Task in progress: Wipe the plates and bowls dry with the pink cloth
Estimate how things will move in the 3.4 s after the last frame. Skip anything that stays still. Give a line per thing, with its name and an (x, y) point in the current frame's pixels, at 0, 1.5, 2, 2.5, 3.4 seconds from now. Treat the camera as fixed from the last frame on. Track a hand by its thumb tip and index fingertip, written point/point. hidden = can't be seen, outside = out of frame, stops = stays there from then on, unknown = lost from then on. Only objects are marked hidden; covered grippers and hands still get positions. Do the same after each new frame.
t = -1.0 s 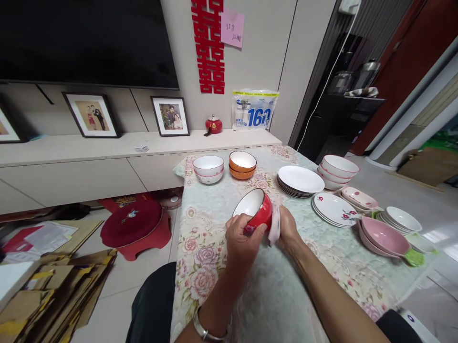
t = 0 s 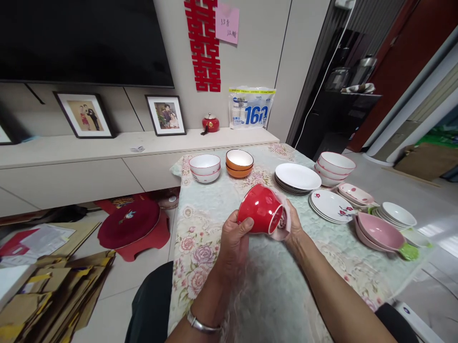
red floral bowl: (260, 210) (251, 217) (262, 213) (261, 215) (241, 208)
pink cloth: (284, 219) (267, 212) (287, 213) (284, 209) (263, 219)
left hand: (253, 219)/(251, 213) (263, 224)/(257, 227) (253, 217)/(251, 214) (252, 216)/(256, 205) (241, 209)/(241, 200)
right hand: (280, 194)/(270, 195) (266, 208)/(261, 193) (280, 194)/(269, 199) (280, 195)/(274, 200) (260, 211)/(260, 206)

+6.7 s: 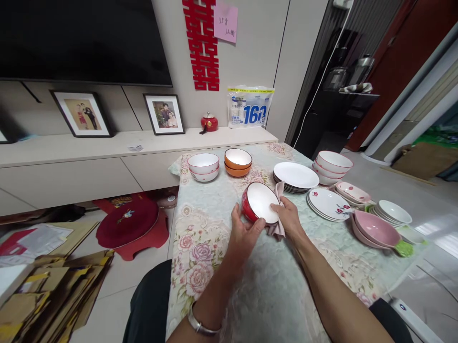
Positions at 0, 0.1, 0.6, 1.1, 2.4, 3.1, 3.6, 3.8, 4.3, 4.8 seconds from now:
red floral bowl: (260, 204) (259, 206) (251, 208) (255, 204) (246, 204) (245, 202) (243, 202) (242, 202) (245, 201) (246, 200)
pink cloth: (278, 217) (278, 217) (277, 206) (257, 207) (253, 229) (255, 226) (252, 227) (253, 223) (257, 221) (252, 225)
left hand: (260, 215)/(243, 204) (257, 213)/(245, 203) (252, 211)/(238, 198) (257, 215)/(244, 200) (249, 209)/(228, 198) (245, 209)/(229, 197) unknown
right hand: (270, 204)/(270, 200) (269, 203)/(270, 200) (280, 198)/(276, 188) (253, 221)/(248, 220) (244, 230)/(239, 227) (242, 227)/(240, 229) (242, 229)/(242, 229) (241, 228)/(242, 229) (242, 224)/(243, 227) (241, 227)/(239, 226)

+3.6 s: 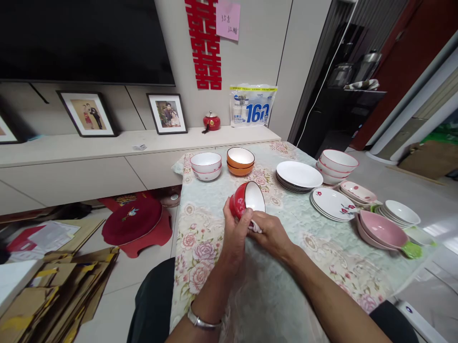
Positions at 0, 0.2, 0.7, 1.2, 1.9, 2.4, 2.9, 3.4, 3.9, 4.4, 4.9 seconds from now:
right hand: (245, 228)/(245, 228) (244, 227)/(245, 228) (245, 223)/(246, 226) (244, 226)/(242, 225) (245, 225)/(243, 225) (246, 223)/(247, 227) (246, 228)/(239, 222) (245, 228)/(237, 216) (245, 229)/(239, 218) (245, 230)/(238, 214) (246, 215)/(233, 208)

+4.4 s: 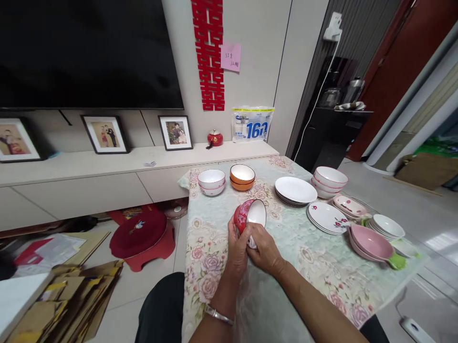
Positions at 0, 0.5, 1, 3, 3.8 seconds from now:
red floral bowl: (250, 216) (249, 211) (248, 212) (242, 212) (241, 213)
left hand: (248, 225)/(238, 213) (243, 218)/(240, 211) (244, 219)/(239, 211) (237, 217)/(232, 213) (242, 218)/(232, 211)
right hand: (247, 243)/(241, 228) (247, 229)/(236, 222) (244, 222)/(237, 223) (248, 238)/(234, 234) (244, 234)/(241, 236)

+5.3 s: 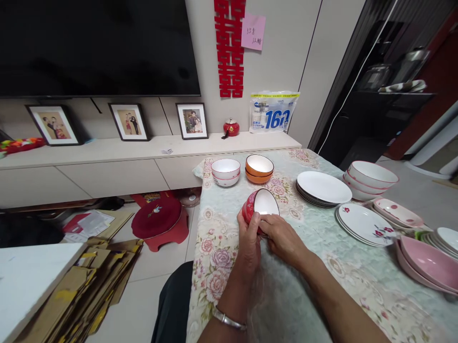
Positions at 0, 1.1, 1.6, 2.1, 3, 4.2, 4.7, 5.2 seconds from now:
red floral bowl: (260, 207) (265, 214) (268, 217) (283, 222) (276, 218) (289, 232) stops
pink cloth: hidden (292, 216) hidden hidden (291, 213) (285, 214) (294, 206) (293, 210)
left hand: (257, 213)/(250, 204) (244, 209)/(257, 206) (250, 211)/(261, 207) unknown
right hand: (269, 235)/(254, 230) (291, 203)/(285, 196) (277, 209)/(272, 206) (288, 211)/(286, 209) (289, 203)/(288, 193) (293, 204)/(284, 208) (298, 197)/(291, 204) (270, 229)/(259, 221)

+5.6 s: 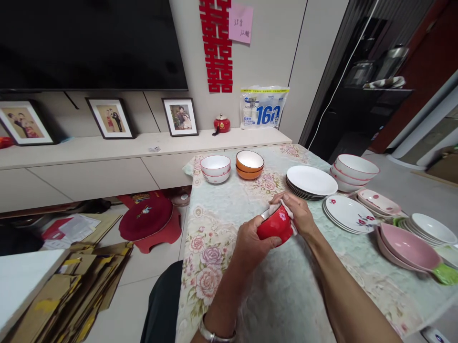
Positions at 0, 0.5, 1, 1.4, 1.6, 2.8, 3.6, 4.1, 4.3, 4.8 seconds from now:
red floral bowl: (276, 225) (279, 228) (263, 231) (279, 226) (280, 226) (272, 223) (247, 215) (246, 212) (254, 215) (258, 204)
pink cloth: (281, 208) (290, 204) (291, 210) (292, 214) (295, 206) (263, 203) (252, 201) (253, 213) (270, 210) (248, 207)
left hand: (282, 241)/(271, 237) (277, 246)/(266, 235) (277, 237)/(270, 235) (279, 242)/(275, 230) (275, 240)/(267, 235) (281, 234)/(267, 233) (248, 213)/(245, 202) (247, 213)/(245, 203) (258, 216)/(254, 204) (234, 213)/(252, 207)
right hand: (284, 195)/(275, 204) (289, 189)/(288, 207) (263, 218)/(253, 211) (285, 197)/(288, 212) (291, 190)/(287, 206) (275, 204)/(265, 197) (260, 216)/(251, 199) (259, 218)/(253, 215) (270, 205)/(267, 202) (248, 225)/(239, 223)

